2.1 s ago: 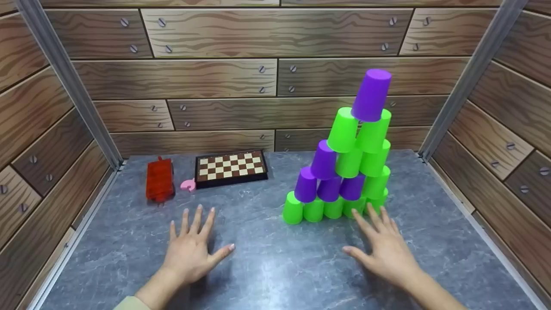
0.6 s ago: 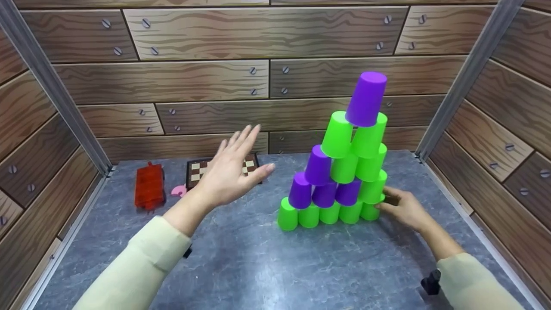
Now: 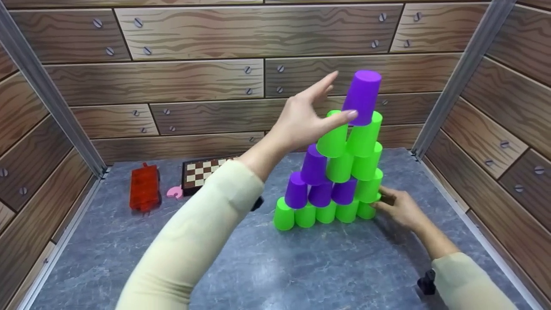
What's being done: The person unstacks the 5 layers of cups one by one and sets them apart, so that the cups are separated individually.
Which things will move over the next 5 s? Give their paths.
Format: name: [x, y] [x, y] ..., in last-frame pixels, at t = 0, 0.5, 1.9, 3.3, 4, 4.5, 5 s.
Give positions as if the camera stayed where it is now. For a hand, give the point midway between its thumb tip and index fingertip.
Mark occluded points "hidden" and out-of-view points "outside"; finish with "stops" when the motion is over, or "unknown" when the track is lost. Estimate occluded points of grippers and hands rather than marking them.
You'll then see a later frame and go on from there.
purple plastic cup: [362, 96] [364, 96] [180, 168] [144, 222] [141, 222] stops
left hand: [351, 98] [373, 88] [197, 158] [162, 211] [161, 212] [162, 211] [158, 196]

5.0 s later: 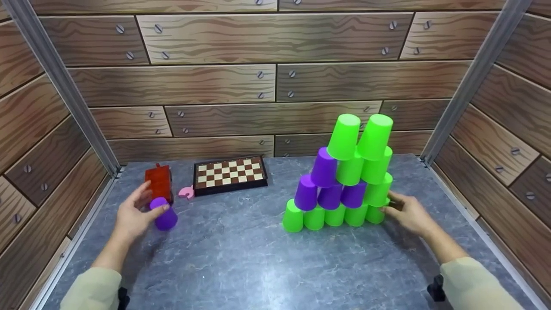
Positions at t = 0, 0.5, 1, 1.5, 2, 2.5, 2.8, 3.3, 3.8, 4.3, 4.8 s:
green plastic cup: [343, 137] [343, 137] [343, 137] [344, 137] [338, 133] [287, 132] [247, 144] [197, 179] [175, 213] [163, 236] [154, 239]
left hand: [171, 196] [241, 145] [343, 129] [358, 129] [351, 125] [300, 125] [258, 138] [208, 171] [187, 204] [176, 227] [167, 231]

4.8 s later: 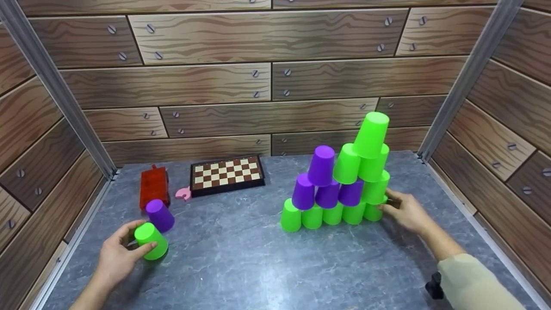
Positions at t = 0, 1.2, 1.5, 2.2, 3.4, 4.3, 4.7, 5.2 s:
green plastic cup: [152, 241] [153, 238] [154, 236] [164, 236] stops
green plastic cup: [371, 134] [371, 134] [371, 134] [371, 134] [371, 134] [351, 130] [287, 150] [212, 185]
left hand: [164, 232] [165, 231] [165, 230] [167, 206] [380, 125] [365, 123] [301, 142] [225, 177]

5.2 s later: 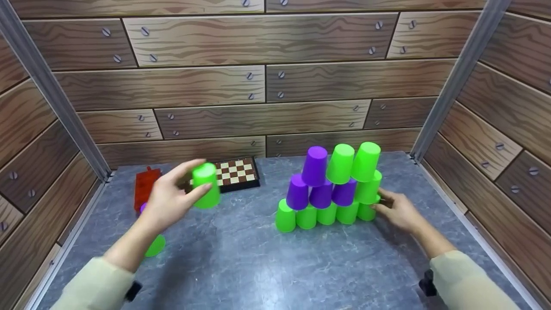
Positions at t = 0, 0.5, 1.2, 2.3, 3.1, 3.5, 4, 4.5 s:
green plastic cup: [206, 185] [164, 214] [148, 253] [149, 260] [150, 254] stops
purple plastic cup: [314, 166] [314, 166] [314, 166] [314, 166] [314, 166] [314, 166] [315, 165] [300, 161]
left hand: [219, 177] [176, 204] [162, 242] [162, 247] [255, 170] [311, 160] [327, 159] [312, 154]

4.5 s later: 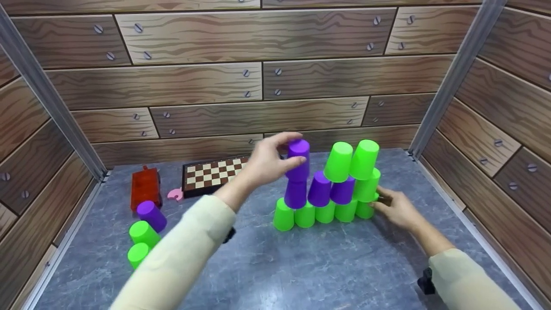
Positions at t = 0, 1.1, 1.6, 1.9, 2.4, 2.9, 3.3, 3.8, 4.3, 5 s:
purple plastic cup: [298, 160] [186, 185] [179, 198] [176, 201] stops
left hand: [310, 152] [197, 177] [191, 191] [188, 192] [187, 195] [188, 197] [188, 198] [186, 196] [235, 160] [343, 150]

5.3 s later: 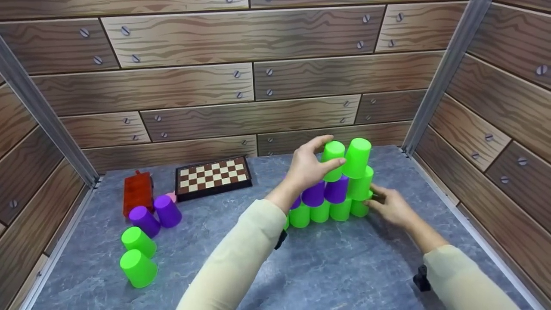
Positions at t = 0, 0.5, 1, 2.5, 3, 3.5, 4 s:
green plastic cup: [332, 161] [311, 156] [247, 151] [167, 212] [165, 225] stops
left hand: [344, 152] [322, 146] [259, 142] [180, 205] [178, 219] [178, 223] [179, 224]

